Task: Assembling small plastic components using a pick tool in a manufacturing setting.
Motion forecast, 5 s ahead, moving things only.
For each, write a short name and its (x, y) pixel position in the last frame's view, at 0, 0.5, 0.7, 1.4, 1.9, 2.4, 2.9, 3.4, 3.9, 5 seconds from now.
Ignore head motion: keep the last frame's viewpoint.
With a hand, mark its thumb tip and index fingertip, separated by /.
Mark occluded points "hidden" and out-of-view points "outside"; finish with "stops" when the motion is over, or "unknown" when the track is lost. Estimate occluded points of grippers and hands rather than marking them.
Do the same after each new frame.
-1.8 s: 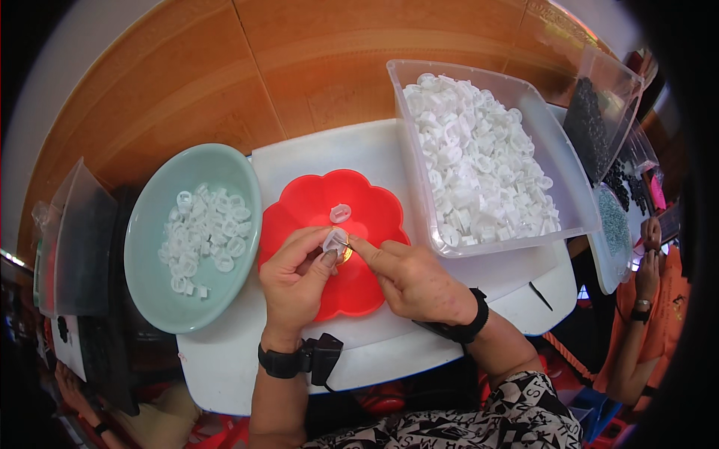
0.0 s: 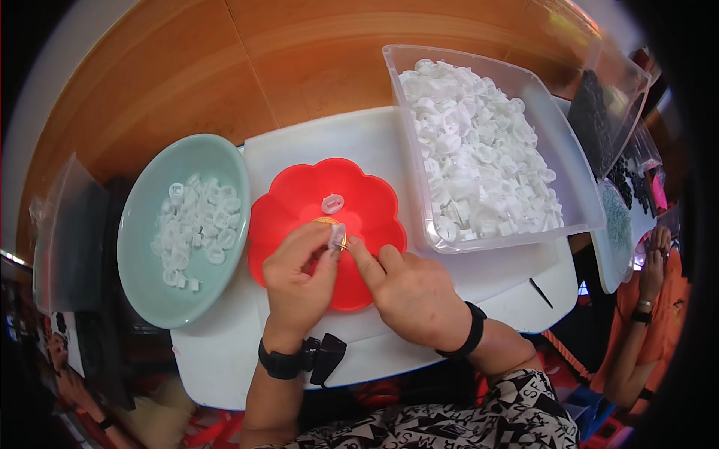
red flower-shaped bowl: (328, 233) (328, 233) (328, 233) (328, 233) (328, 233) (328, 233) (328, 236) (333, 225) (330, 264) (332, 220)
metal pick tool with purple handle: (347, 248) (349, 243) (350, 242) (349, 244) (348, 242) (366, 234) (353, 286) (363, 275) (393, 306) (438, 288)
small white plastic ring piece: (337, 236) (324, 232) (326, 233) (331, 235) (329, 231) (224, 211) hidden hidden hidden hidden
small white plastic ring piece: (333, 203) (333, 203) (333, 203) (333, 203) (333, 203) (333, 203) (333, 203) (341, 200) (331, 238) hidden
left hand: (333, 249)/(333, 229) (319, 243)/(318, 217) (322, 243)/(320, 217) (325, 246)/(327, 224) (329, 247)/(325, 217) (240, 226)/(224, 200) (164, 252)/(193, 201) (194, 259)/(194, 216) (194, 261)/(192, 215) (254, 227)/(251, 190)
right hand: (389, 281)/(361, 240) (379, 276)/(356, 228) (380, 275)/(355, 227) (378, 273)/(351, 239) (382, 272)/(353, 234) (376, 260)/(366, 221) (370, 308)/(364, 286) (378, 277)/(383, 275) (390, 311)/(400, 302) (409, 293)/(398, 284)

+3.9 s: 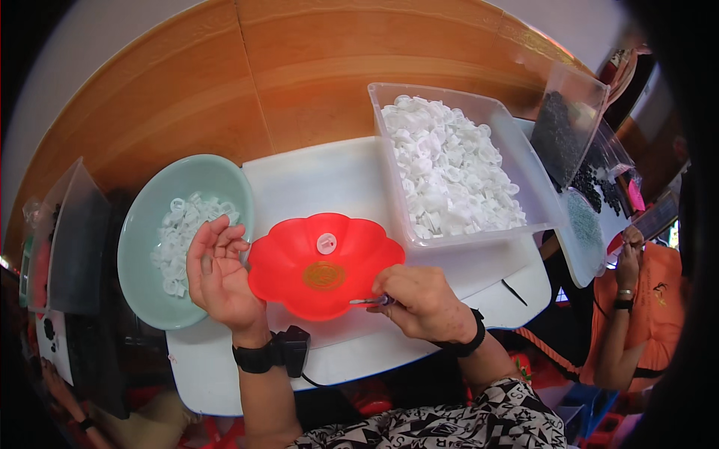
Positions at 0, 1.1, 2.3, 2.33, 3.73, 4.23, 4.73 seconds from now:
red flower-shaped bowl: (325, 267) (328, 227) (337, 229) (338, 230) (504, 121) (508, 134) (508, 165)
metal pick tool with purple handle: (380, 301) (418, 281) (416, 285) (419, 285) (525, 116) (541, 119) (556, 162)
small white plastic ring piece: (326, 244) hidden hidden hidden (429, 294) stops
left hand: (207, 261)/(205, 221) (260, 234)/(257, 203) (259, 218)/(284, 199) (258, 219)/(283, 200) (383, 306)/(393, 236) stops
right hand: (378, 306)/(386, 296) (393, 285)/(384, 280) (393, 286)/(387, 286) (397, 286)/(390, 283) (526, 129)/(525, 130) (533, 139)/(526, 148) (538, 177)/(530, 176)

